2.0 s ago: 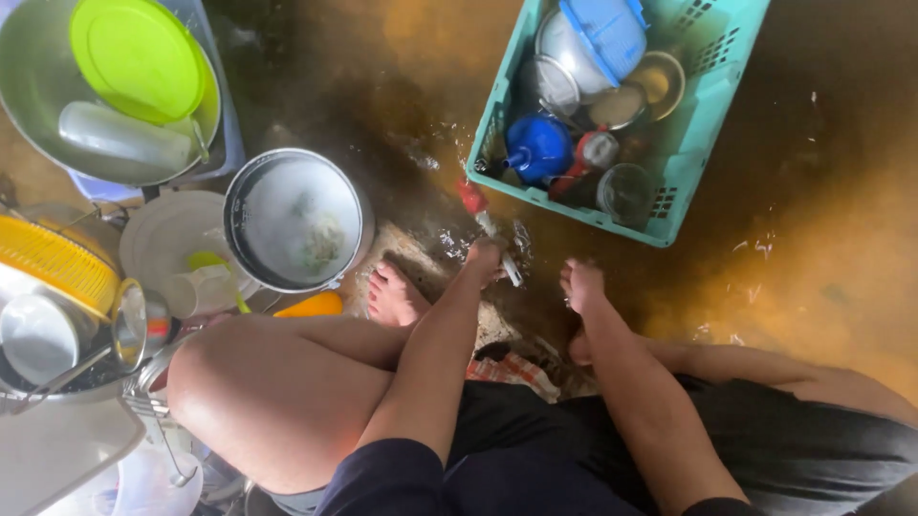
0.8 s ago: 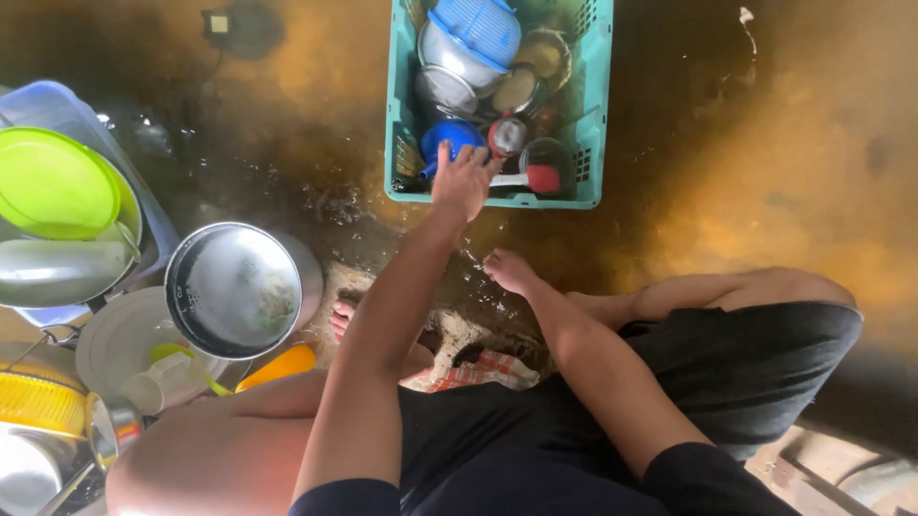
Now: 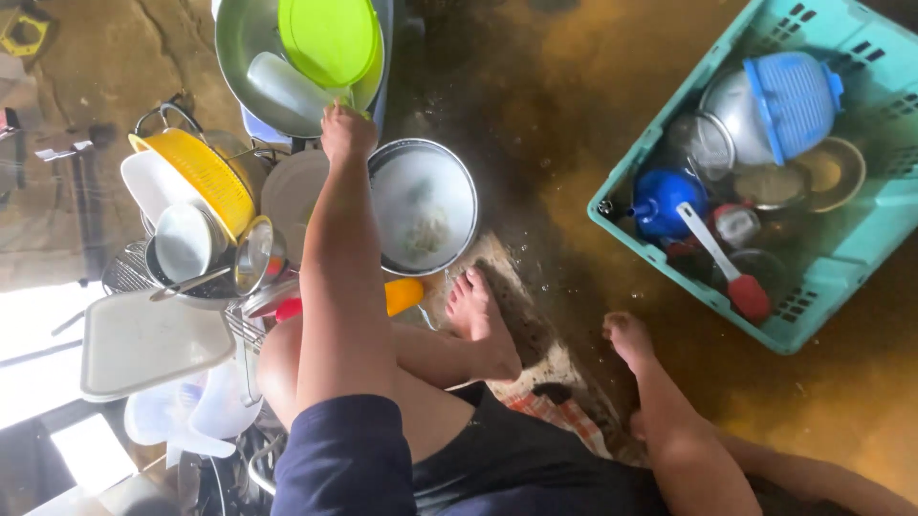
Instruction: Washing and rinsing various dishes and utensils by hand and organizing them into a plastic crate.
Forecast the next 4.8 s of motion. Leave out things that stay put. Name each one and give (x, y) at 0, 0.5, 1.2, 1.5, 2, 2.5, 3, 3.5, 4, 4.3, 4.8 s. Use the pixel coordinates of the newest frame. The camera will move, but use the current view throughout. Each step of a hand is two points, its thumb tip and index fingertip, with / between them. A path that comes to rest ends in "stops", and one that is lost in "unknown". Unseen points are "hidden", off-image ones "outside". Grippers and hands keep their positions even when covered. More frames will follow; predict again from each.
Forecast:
lime green plastic lid: (328, 36) (317, 30) (295, 8) (485, 117) (531, 208) (564, 245) (543, 190) (700, 134) (715, 135) (670, 171) (646, 190)
left hand: (358, 113)/(346, 104) (370, 59)/(361, 71) (284, 13)/outside (453, 106)/(438, 72) (535, 246)/(535, 248) (558, 276)/(558, 277) (535, 188)/(530, 164) (657, 178)/(670, 136) (685, 162)/(699, 129) (643, 205)/(647, 157) (534, 86)/(525, 82)
right hand: (611, 326)/(603, 320) (602, 331)/(592, 326) (601, 325)/(593, 324) (610, 325)/(603, 321) (634, 359)/(632, 359) (637, 311)/(624, 303) (646, 319)/(644, 320) (637, 302)/(636, 303) (654, 333)/(645, 336) (640, 334)/(635, 331) (629, 326)/(624, 326)

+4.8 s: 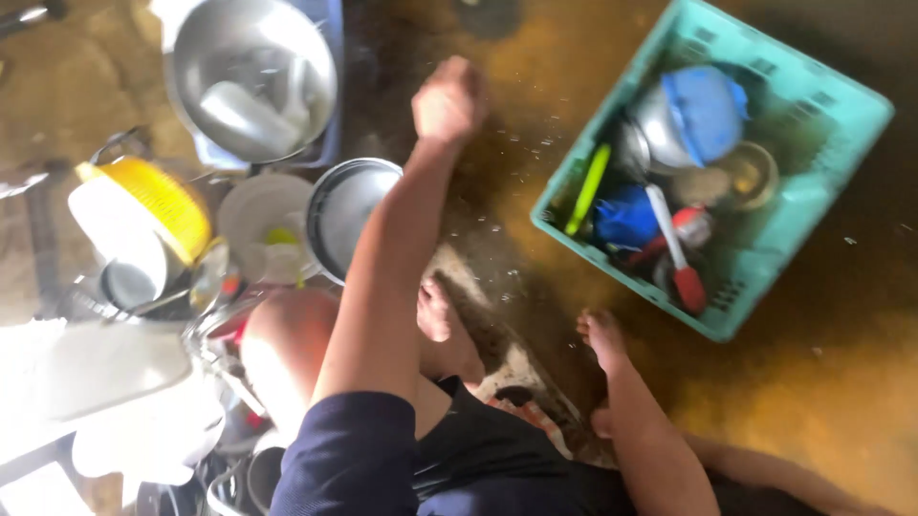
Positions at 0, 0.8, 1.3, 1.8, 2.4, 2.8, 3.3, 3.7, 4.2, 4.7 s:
translucent plastic bottle: (248, 118) (233, 101) (206, 50) (513, 159) (521, 198) (523, 203) (513, 183) (515, 167) (499, 179) (511, 187)
left hand: (474, 83)/(465, 80) (296, 127)/(284, 116) (247, 75)/(229, 60) (520, 190)/(488, 170) (548, 216)/(515, 217) (538, 249)/(550, 237) (545, 219)/(528, 210) (521, 140)/(506, 152) (519, 179)/(476, 178) (532, 212)/(500, 200)
right hand: (588, 313)/(583, 314) (587, 326)/(580, 322) (580, 322)/(571, 317) (578, 329)/(579, 324) (607, 321)/(608, 321) (605, 313)/(609, 316) (566, 264)/(555, 257) (611, 291)/(612, 291) (602, 302)/(604, 301) (591, 312)/(594, 311)

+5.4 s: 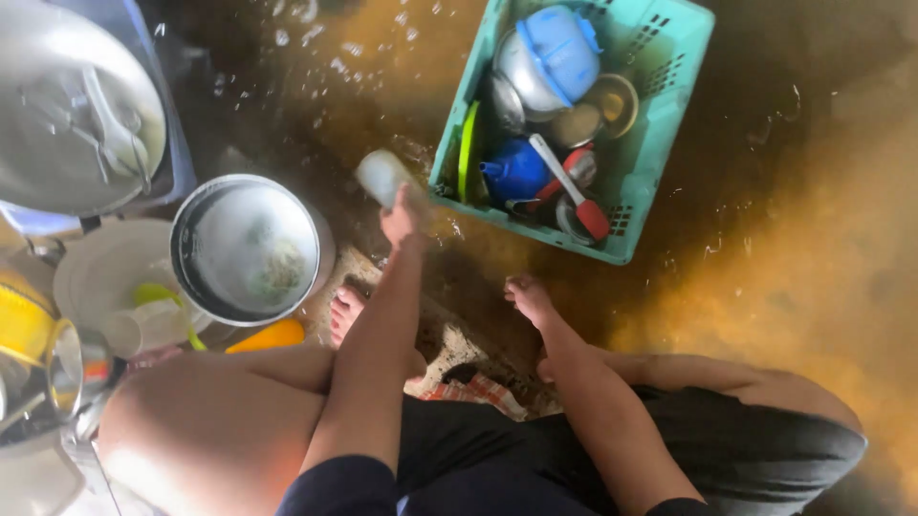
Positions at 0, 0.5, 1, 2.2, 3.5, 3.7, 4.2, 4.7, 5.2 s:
translucent plastic bottle: (389, 182) (400, 158) (564, 154) (666, 69) stops
metal fork: (139, 151) (139, 151) hidden hidden (142, 143) (129, 140) (193, 98) (495, 253) (489, 259)
left hand: (407, 190)/(395, 194) (409, 141)/(371, 147) (542, 165)/(519, 129) (416, 57)/(404, 35) (181, 148)/(163, 146) (152, 176)/(150, 165) (136, 141)/(142, 136) (468, 258)/(471, 247) (473, 258)/(471, 255)
right hand: (507, 281)/(508, 279) (494, 277)/(494, 273) (489, 270)/(488, 271) (512, 274)/(507, 274) (501, 300)/(498, 305) (497, 300)/(496, 304) (500, 279)/(499, 290) (536, 257)/(522, 261) (530, 287)/(530, 282)

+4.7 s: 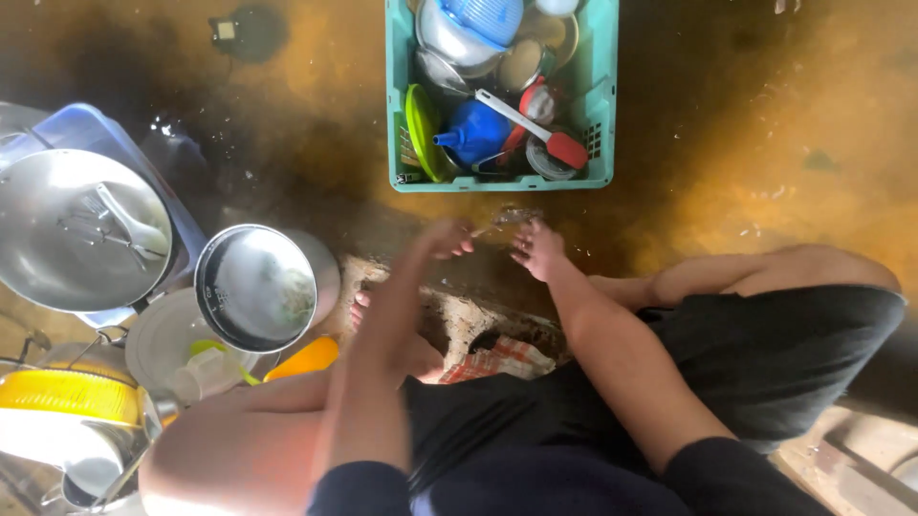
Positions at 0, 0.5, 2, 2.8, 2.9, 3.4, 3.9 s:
bunch of utensils (white rice paddle, beater, fork): (123, 224) (123, 224) (94, 256) (107, 227) (76, 226) (124, 265) (394, 270)
left hand: (470, 237)/(472, 225) (466, 237)/(466, 234) (136, 265)/(128, 271) (136, 239)/(142, 242) (139, 228)/(143, 232) (172, 230)/(186, 241) (417, 252)/(415, 264)
right hand: (533, 213)/(525, 222) (540, 245)/(541, 240) (540, 265)/(550, 264) (538, 275)/(558, 281) unknown

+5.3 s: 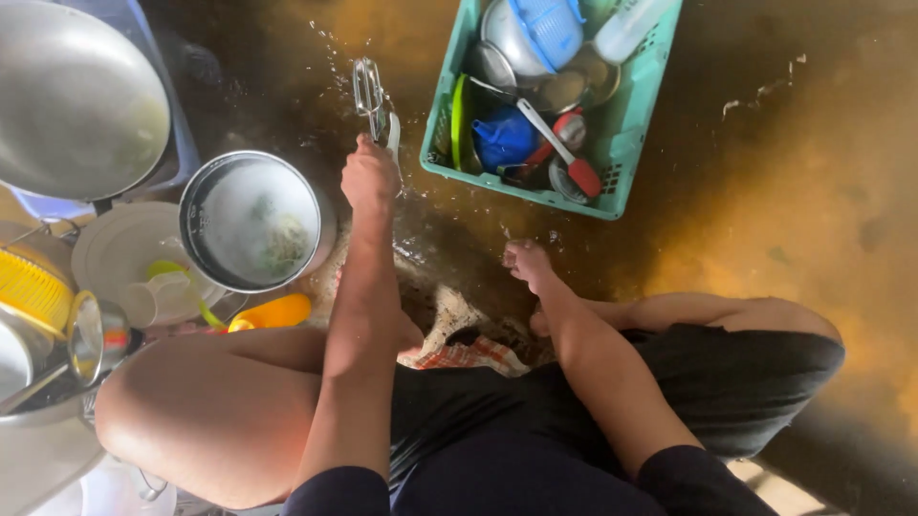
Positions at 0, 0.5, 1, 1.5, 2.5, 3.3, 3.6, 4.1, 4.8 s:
bunch of utensils (white rice paddle, beater, fork): (377, 118) (539, 128) (572, 103) stops
small white bowl: hidden hidden hidden hidden outside (509, 235) (516, 251) (531, 285) (589, 196)
left hand: (379, 151)/(371, 151) (532, 135)/(528, 127) (376, 111)/(371, 100) (5, 282)/outside outside (501, 269)/(501, 267) (513, 282)/(518, 274) (512, 288)/(510, 291) (483, 264)/(474, 265)
right hand: (507, 245)/(512, 244) (502, 258)/(503, 259) (501, 256)/(502, 254) (489, 254)/(491, 250) (469, 255)/(474, 256) (541, 247)/(542, 248) (532, 266)/(537, 261) (545, 271)/(548, 275) (615, 201)/(621, 196)

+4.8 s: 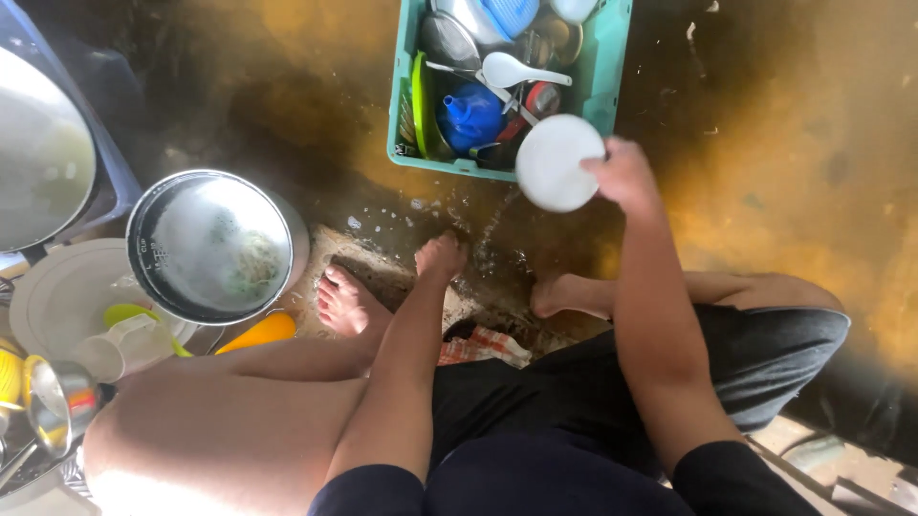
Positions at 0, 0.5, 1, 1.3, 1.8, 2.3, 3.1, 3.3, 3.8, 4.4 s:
small white bowl: (559, 163) (549, 125) (557, 143) stops
small clear glass dish: hidden hidden outside outside outside (120, 250) (480, 244) (471, 242) (482, 265) (466, 263)
small clear glass dish: hidden hidden hidden hidden outside (156, 281) (564, 229) (547, 260) (562, 256) (561, 109)
left hand: (463, 249)/(453, 251) (454, 239)/(452, 242) outside (39, 453)/(60, 446) outside (90, 241)/(93, 236) (456, 230)/(451, 234) (450, 227)/(448, 239) (470, 236)/(467, 242) (466, 244)/(459, 246)
right hand: (586, 165)/(592, 158) (552, 135)/(544, 115) (461, 175)/(449, 171) (462, 272)/(457, 268) (469, 228)/(468, 225) (440, 238)/(435, 233) (562, 222)/(571, 235) (560, 249)/(557, 257) (567, 250)/(568, 250) (577, 135)/(571, 136)

